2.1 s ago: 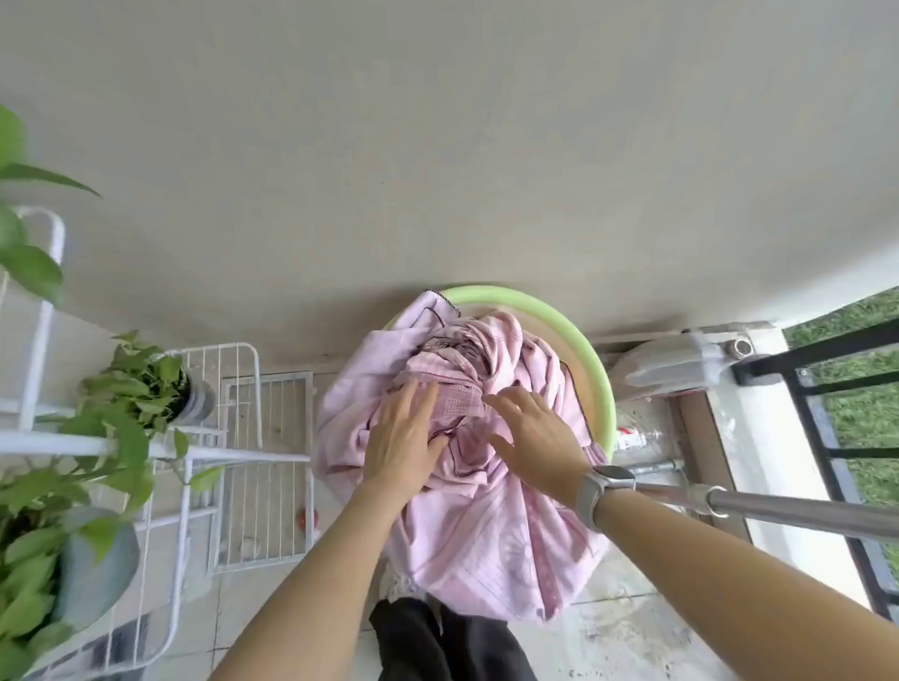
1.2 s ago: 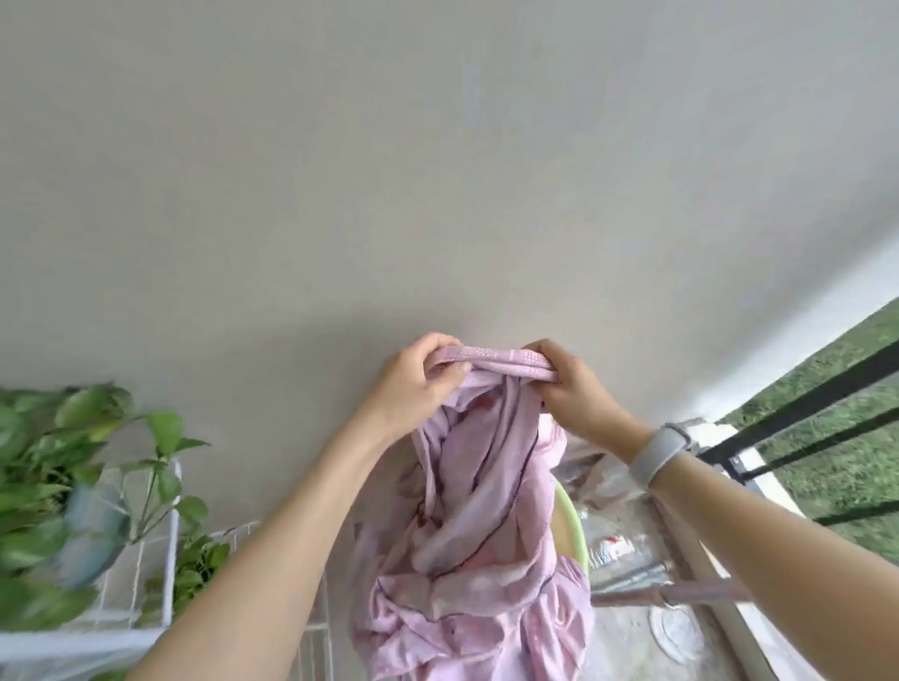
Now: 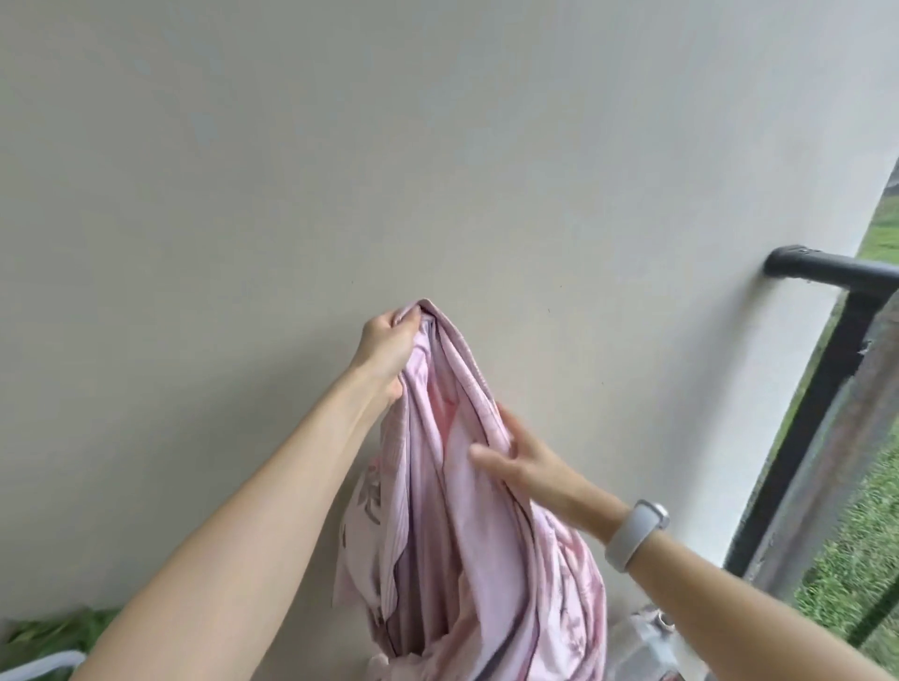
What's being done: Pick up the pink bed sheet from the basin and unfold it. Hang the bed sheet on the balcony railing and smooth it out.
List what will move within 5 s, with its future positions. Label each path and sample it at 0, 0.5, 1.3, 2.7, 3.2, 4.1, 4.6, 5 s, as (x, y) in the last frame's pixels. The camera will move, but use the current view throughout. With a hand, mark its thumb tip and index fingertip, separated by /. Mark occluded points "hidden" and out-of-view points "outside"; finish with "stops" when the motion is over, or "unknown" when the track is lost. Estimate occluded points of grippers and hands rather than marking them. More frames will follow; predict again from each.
pink patterned bed sheet: (464, 520) (460, 419) (554, 186) hidden hidden hidden hidden hidden
left hand: (420, 308)/(431, 316) (353, 242)/(354, 263) (465, 1)/(449, 46) unknown
right hand: (464, 455)/(472, 415) (539, 246)/(509, 214) outside unknown

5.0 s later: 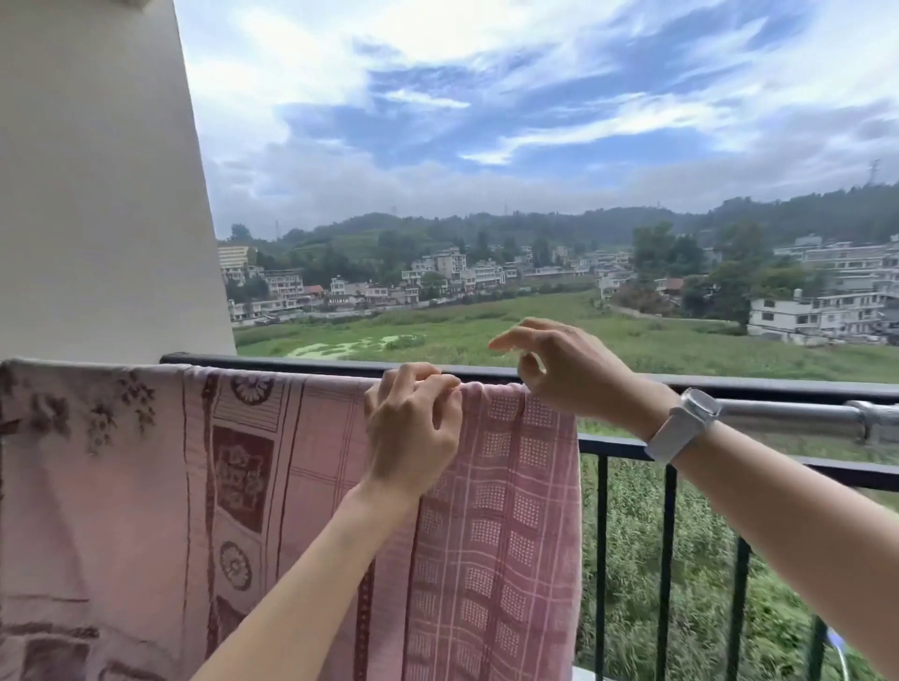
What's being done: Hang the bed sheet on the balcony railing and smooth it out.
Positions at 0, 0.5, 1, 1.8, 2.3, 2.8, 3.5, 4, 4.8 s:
pink patterned bed sheet: (295, 520) (245, 551) (245, 551) (92, 458) (160, 454) (257, 477) (370, 502) (205, 489) (164, 493)
left hand: (456, 389)/(454, 380) (82, 488)/(91, 465) outside outside (7, 340)/(13, 343) (125, 351)/(127, 351) (232, 354)/(247, 354) (69, 378)/(92, 361) outside/(21, 358)
right hand: (521, 354)/(486, 338) (213, 455)/(200, 434) (26, 466)/(16, 458) (39, 373)/(25, 367) (52, 338)/(56, 339) (148, 342)/(156, 342) (283, 349)/(300, 345) (98, 377)/(116, 360) (59, 358)/(56, 362)

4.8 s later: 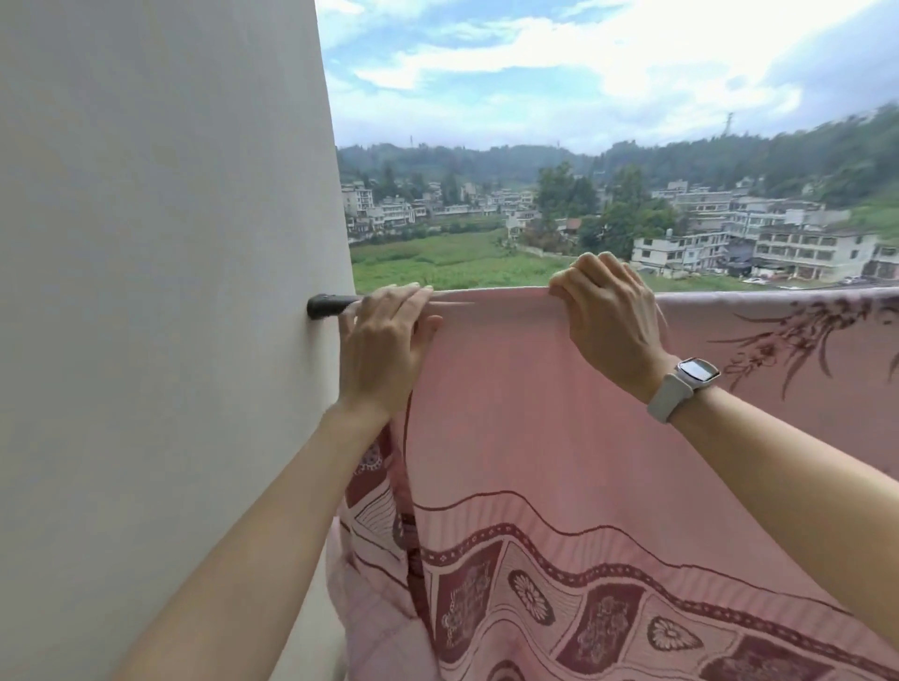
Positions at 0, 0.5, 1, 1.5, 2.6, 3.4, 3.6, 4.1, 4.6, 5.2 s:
pink patterned bed sheet: (590, 484) (671, 469) (805, 452) (686, 474) (672, 528) (649, 526) (655, 540) (648, 528) (696, 504) (725, 528)
left hand: (436, 312)/(428, 290) (773, 284)/(757, 290) outside (526, 321)/(517, 289) (451, 355)/(443, 348) (438, 460)/(437, 469) (445, 485)/(439, 513) (395, 548)/(386, 543) (587, 342)/(568, 296) (585, 481)/(595, 474)
right hand: (565, 285)/(561, 292) outside outside (593, 335)/(592, 291) (516, 398)/(503, 346) (543, 453)/(525, 397) (519, 448)/(498, 398) (534, 491)/(510, 457) (665, 317)/(674, 285) (685, 509)/(664, 494)

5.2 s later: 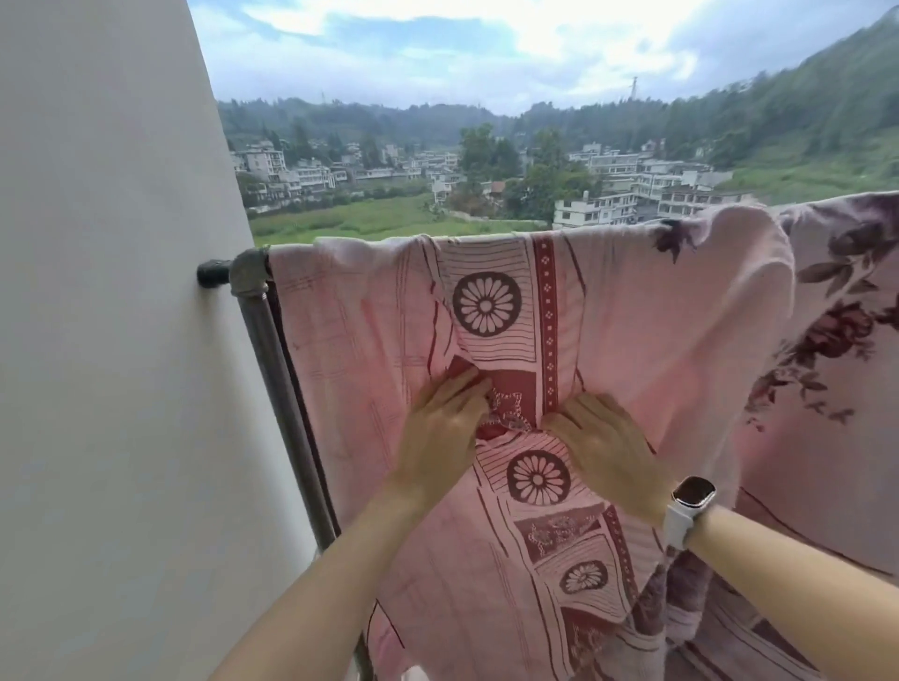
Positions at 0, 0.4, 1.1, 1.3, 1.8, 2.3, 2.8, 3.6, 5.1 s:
pink patterned bed sheet: (604, 449) (599, 442) (524, 384) (521, 387) (515, 388) (631, 385) (883, 356) outside outside
left hand: (477, 421)/(484, 413) (342, 280)/(339, 240) (288, 202)/(290, 197) (267, 247)/(277, 242) (247, 223)/(248, 212) (613, 242)/(582, 222) outside outside outside
right hand: (563, 435)/(545, 423) (492, 317)/(479, 297) (471, 217)/(461, 215) (454, 233)/(457, 222) (485, 238)/(484, 232) (731, 254)/(710, 225) outside outside outside

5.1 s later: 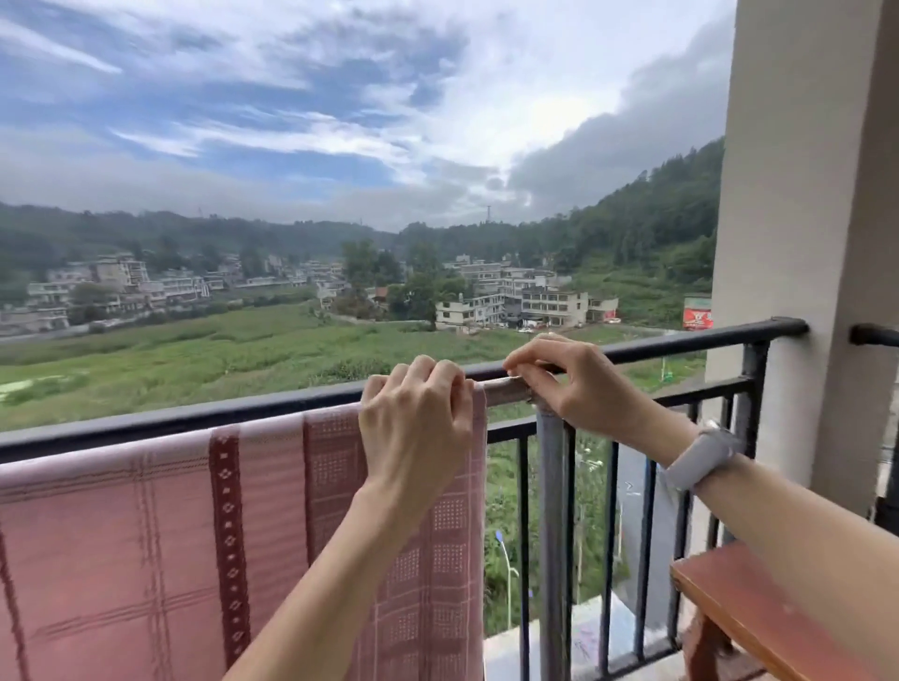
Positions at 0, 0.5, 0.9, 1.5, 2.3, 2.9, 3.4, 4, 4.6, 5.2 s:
pink patterned bed sheet: (246, 548) outside outside outside outside outside outside outside outside outside
left hand: (467, 380)/(456, 388) (483, 416)/(461, 411) (434, 341)/(449, 367) (464, 359)/(465, 344) (533, 365)/(530, 355) (547, 511)/(524, 506) (604, 593)/(615, 590) (570, 627)/(542, 647) (589, 615)/(596, 631) (552, 395)/(525, 364)
right hand: (513, 373)/(498, 370) (511, 390)/(487, 368) (450, 384)/(430, 381) (419, 330)/(432, 333) (489, 367)/(486, 360) (528, 451)/(525, 444) (535, 539)/(532, 542) (539, 573)/(547, 573) (544, 579)/(532, 587) (558, 376)/(543, 367)

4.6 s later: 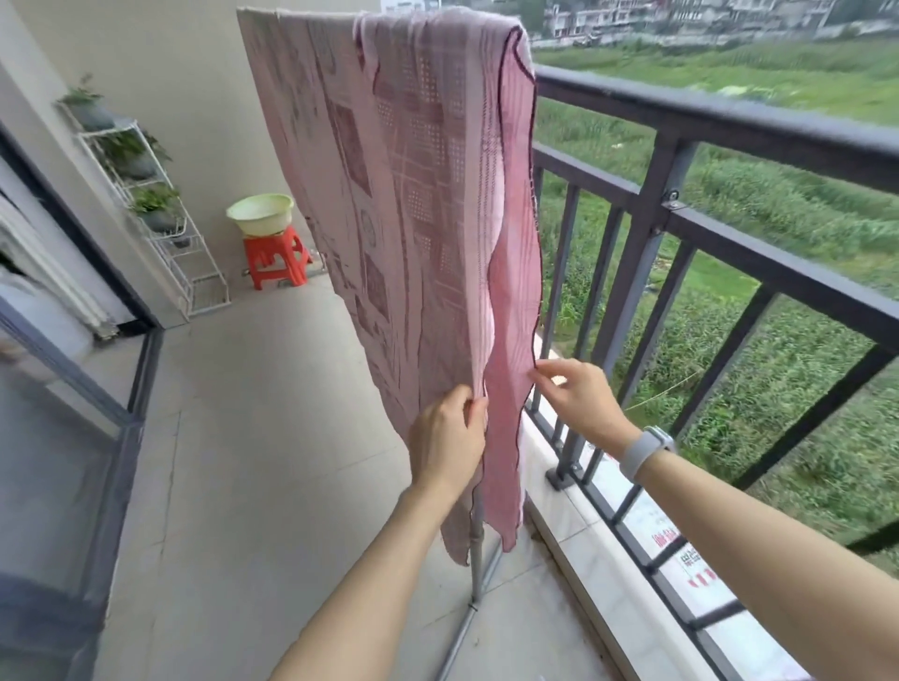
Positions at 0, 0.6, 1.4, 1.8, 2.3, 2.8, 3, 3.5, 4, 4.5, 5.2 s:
pink patterned bed sheet: (414, 253) (407, 264) (414, 267) (414, 267) (410, 214) (454, 227) (455, 214) (440, 203) (424, 197) (379, 162) (359, 140)
left hand: (483, 395)/(477, 408) (432, 56)/outside (236, 198)/(234, 158) (180, 175)/(180, 145) (320, 18)/outside (336, 7)/(350, 13) (329, 15)/(346, 2) (297, 12)/(329, 15) (294, 22)/(318, 13) (274, 23)/(295, 7) (276, 19)/(275, 8)
right hand: (532, 371)/(526, 366) (480, 35)/(506, 23) (290, 152)/(288, 72) (249, 127)/(240, 76) (359, 48)/(355, 3) (350, 15)/(349, 15) (339, 16)/(354, 20) (323, 22)/(360, 10) (318, 47)/(338, 14) (286, 38)/(306, 18) (267, 30)/(281, 16)

